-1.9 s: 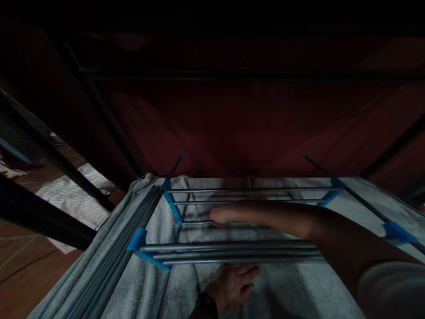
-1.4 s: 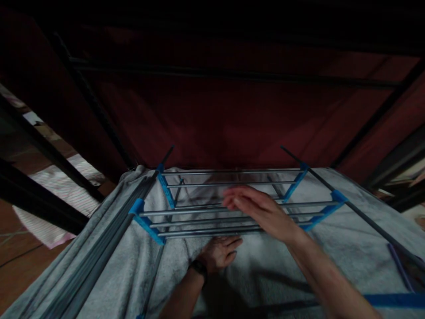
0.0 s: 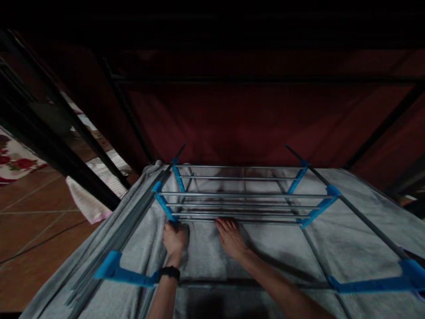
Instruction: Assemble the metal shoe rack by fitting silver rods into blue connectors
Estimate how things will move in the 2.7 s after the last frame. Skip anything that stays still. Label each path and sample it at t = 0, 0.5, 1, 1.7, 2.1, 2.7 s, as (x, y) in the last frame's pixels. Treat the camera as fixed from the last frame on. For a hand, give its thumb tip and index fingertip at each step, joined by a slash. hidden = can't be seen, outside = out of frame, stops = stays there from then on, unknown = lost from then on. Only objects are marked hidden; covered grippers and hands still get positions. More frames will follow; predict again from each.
right hand: (222, 234)/(213, 225) (219, 226)/(208, 222) (218, 228)/(209, 224) (215, 228)/(208, 225) (212, 228)/(209, 229) (211, 228)/(209, 229)

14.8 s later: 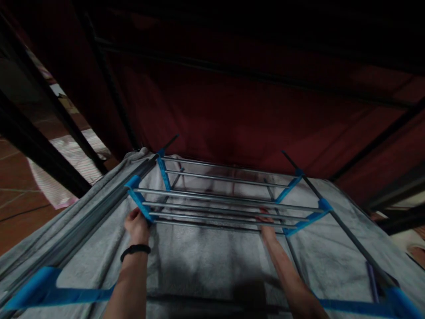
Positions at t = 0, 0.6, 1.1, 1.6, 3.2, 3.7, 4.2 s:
left hand: (147, 210)/(144, 208) (214, 241)/(219, 235) (240, 230)/(247, 227) (238, 229)/(245, 225) (259, 228)/(262, 224) (259, 228)/(262, 227) (254, 234)/(260, 225)
right hand: (258, 214)/(258, 212) (293, 244)/(295, 234) (286, 241)/(285, 227) (286, 242)/(284, 226) (284, 234)/(284, 230) (285, 238)/(284, 229) (285, 241)/(285, 231)

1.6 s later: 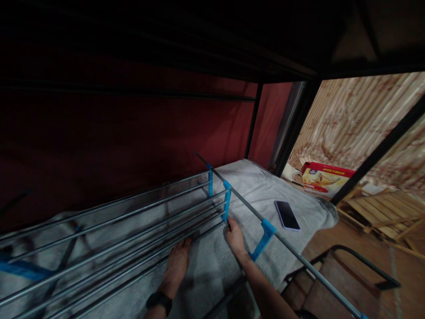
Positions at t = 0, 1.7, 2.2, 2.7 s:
metal shoe rack with blue connectors: (159, 229) (163, 229) (161, 230) (152, 235)
left hand: (183, 252)/(192, 241) (203, 235)/(207, 228) (203, 234)/(208, 230) (199, 245)/(203, 231)

